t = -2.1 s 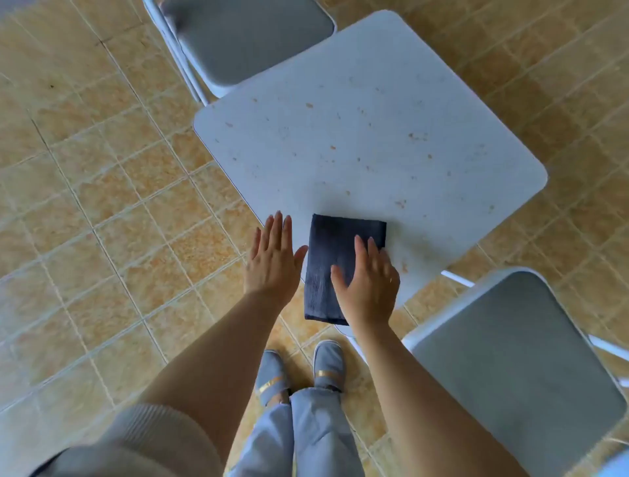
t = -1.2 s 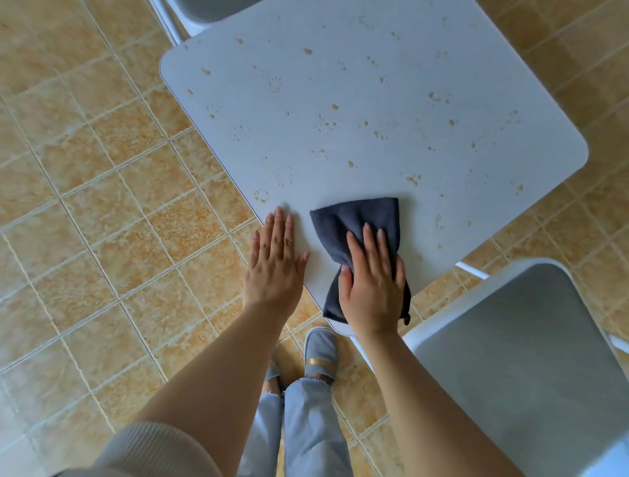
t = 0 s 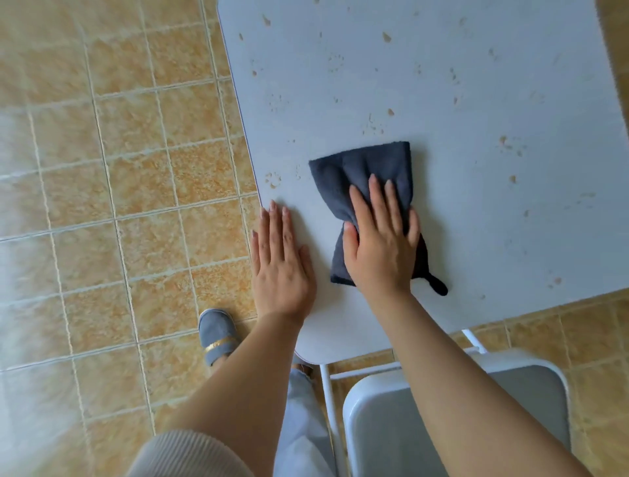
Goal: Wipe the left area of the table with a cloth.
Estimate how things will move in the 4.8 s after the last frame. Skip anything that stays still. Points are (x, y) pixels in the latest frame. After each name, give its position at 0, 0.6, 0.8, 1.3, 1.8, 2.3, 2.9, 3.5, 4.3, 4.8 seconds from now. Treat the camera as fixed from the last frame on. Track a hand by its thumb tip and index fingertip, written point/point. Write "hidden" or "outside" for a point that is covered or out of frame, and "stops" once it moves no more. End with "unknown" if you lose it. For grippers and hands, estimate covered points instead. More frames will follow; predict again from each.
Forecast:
dark gray cloth: (371, 214) (347, 180) (390, 195) (348, 190) (333, 189) (341, 141) (325, 77) (299, 80) (334, 117) (323, 36)
left hand: (297, 242)/(276, 211) (297, 243)/(276, 211) (296, 244)/(276, 211) (296, 258)/(270, 224) (290, 245)/(269, 209) (270, 186)/(254, 149) (270, 174)/(255, 139) (271, 174)/(256, 139) (260, 112)/(239, 80) (258, 94)/(231, 68)
right hand: (360, 224)/(364, 194) (340, 194)/(340, 164) (372, 198)/(377, 167) (342, 206)/(325, 177) (331, 203)/(329, 173) (317, 144)/(333, 121) (308, 85)/(313, 60) (285, 92)/(283, 66) (320, 125)/(324, 99) (304, 50)/(310, 25)

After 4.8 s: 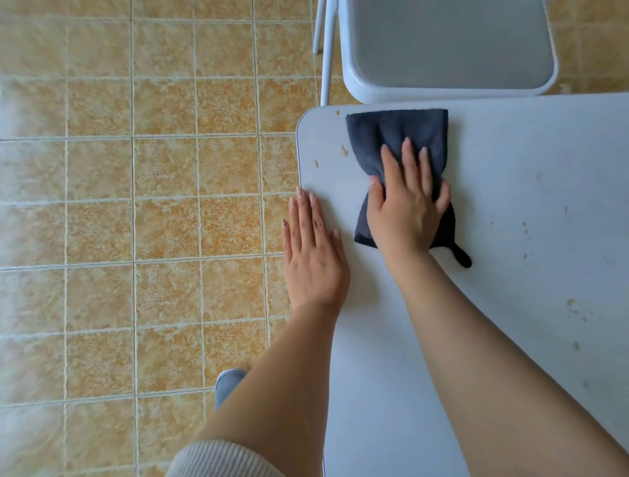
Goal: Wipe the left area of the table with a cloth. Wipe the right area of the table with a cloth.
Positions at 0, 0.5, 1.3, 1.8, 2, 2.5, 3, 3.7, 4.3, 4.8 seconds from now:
dark gray cloth: (401, 177) (405, 142) (365, 212) (370, 168) (381, 205) (345, 162) (365, 328) (452, 385) (486, 426) (500, 402)
left hand: (328, 228)/(304, 197) (327, 228)/(304, 197) (312, 256)/(290, 224) (311, 259)/(297, 225) (311, 259)/(299, 226) (310, 258)/(298, 225) (308, 295)/(292, 254) (377, 296)/(363, 253) (447, 328)/(437, 281) (468, 334)/(467, 292)
right hand: (379, 185)/(388, 160) (380, 142)/(389, 117) (355, 221)/(351, 194) (351, 183)/(351, 156) (374, 209)/(372, 182) (330, 173)/(327, 147) (353, 336)/(355, 306) (436, 376)/(455, 354) (473, 416)/(492, 395) (482, 400)/(507, 381)

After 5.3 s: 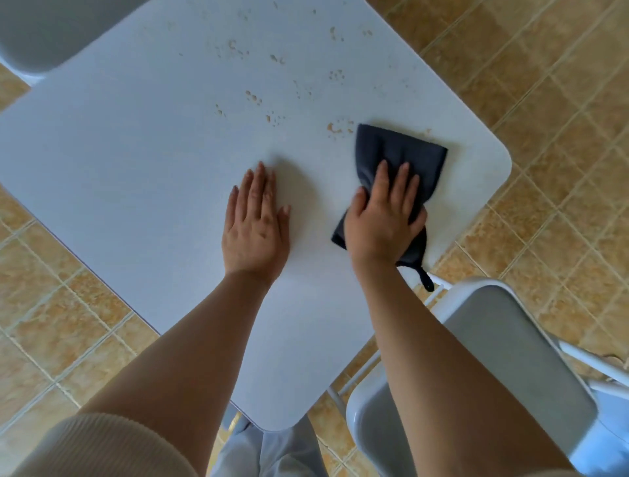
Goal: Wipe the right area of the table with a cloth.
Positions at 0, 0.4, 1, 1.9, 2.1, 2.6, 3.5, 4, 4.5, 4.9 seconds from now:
dark gray cloth: (390, 194) (434, 242) (415, 223) (484, 183) (473, 142) (480, 184) (372, 187) (283, 163) (245, 134) (321, 135)
left hand: (280, 204)/(259, 171) (298, 200)/(280, 166) (296, 200)/(280, 167) (296, 200)/(280, 167) (295, 200)/(279, 167) (296, 201)/(280, 167) (192, 165)/(174, 132) (182, 157)/(169, 129) (153, 148)/(134, 114) (161, 130)/(147, 102)
right hand: (364, 193)/(383, 172) (418, 241)/(431, 223) (402, 227)/(412, 204) (467, 178)/(483, 161) (455, 135)/(469, 116) (462, 184)/(476, 166) (354, 184)/(366, 160) (270, 168)/(273, 141) (229, 144)/(233, 117) (299, 132)/(311, 108)

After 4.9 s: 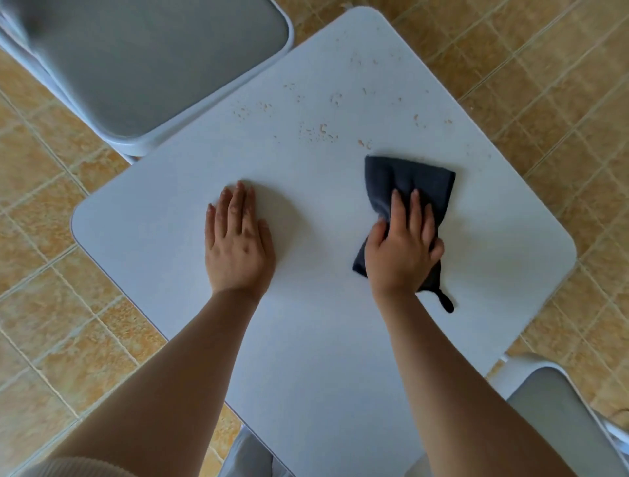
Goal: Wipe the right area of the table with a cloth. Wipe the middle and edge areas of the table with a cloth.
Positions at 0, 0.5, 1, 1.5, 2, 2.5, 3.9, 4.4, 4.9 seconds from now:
dark gray cloth: (404, 222) (425, 227) (401, 161) (466, 153) (439, 166) (370, 120) (322, 114) (279, 160) (348, 147)
left hand: (259, 218)/(244, 186) (302, 190)/(285, 156) (309, 188)/(288, 153) (310, 188)/(288, 152) (308, 189)/(287, 153) (304, 188)/(284, 155) (222, 198)/(198, 170) (221, 197)/(194, 170) (251, 170)/(228, 146)
right hand: (383, 218)/(395, 195) (412, 230)/(418, 205) (385, 172)/(389, 147) (450, 152)/(461, 131) (424, 166)/(432, 144) (350, 125)/(354, 100) (302, 121)/(303, 95) (274, 173)/(265, 149) (329, 154)/(332, 129)

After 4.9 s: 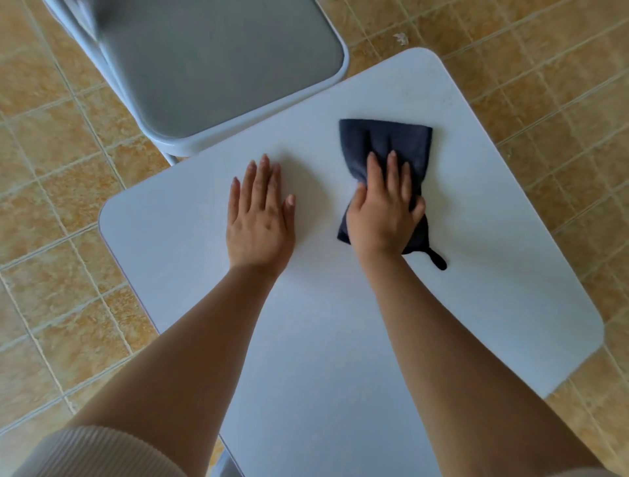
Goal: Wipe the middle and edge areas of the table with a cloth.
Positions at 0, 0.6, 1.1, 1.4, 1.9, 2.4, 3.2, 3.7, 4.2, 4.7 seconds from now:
dark gray cloth: (384, 185) (460, 145) (443, 160) (446, 97) (386, 102) (421, 188) (403, 157) (455, 142) (396, 101) (321, 188)
left hand: (284, 194)/(266, 166) (329, 169)/(316, 136) (328, 168)/(316, 135) (328, 169)/(316, 136) (328, 168)/(314, 137) (315, 181)/(301, 151) (292, 188)/(278, 155) (299, 175)/(287, 142) (299, 176)/(285, 143) (247, 220)/(231, 188)
right hand: (363, 189)/(371, 164) (444, 141)/(458, 119) (428, 159)/(436, 137) (435, 87)/(446, 64) (370, 112)/(367, 90) (394, 186)/(404, 168) (379, 156)/(393, 131) (435, 132)/(449, 113) (378, 102)/(379, 75) (298, 206)/(297, 181)

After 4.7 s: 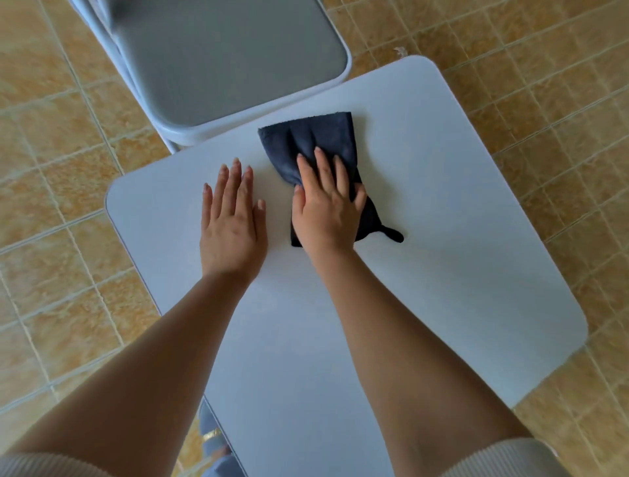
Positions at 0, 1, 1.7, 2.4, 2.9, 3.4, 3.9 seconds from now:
dark gray cloth: (321, 179) (348, 282) (362, 224) (246, 243) (364, 344) (358, 418) (373, 410)
left hand: (250, 204)/(236, 173) (222, 275)/(206, 238) (221, 275)/(205, 239) (196, 298)/(175, 263) (255, 351)/(242, 307) (259, 351)/(244, 306) (324, 369)/(307, 326)
right hand: (299, 195)/(299, 172) (336, 280)/(340, 252) (343, 227)/(353, 203) (232, 264)/(226, 236) (345, 342)/(359, 314) (350, 419)/(359, 386) (353, 413)/(366, 383)

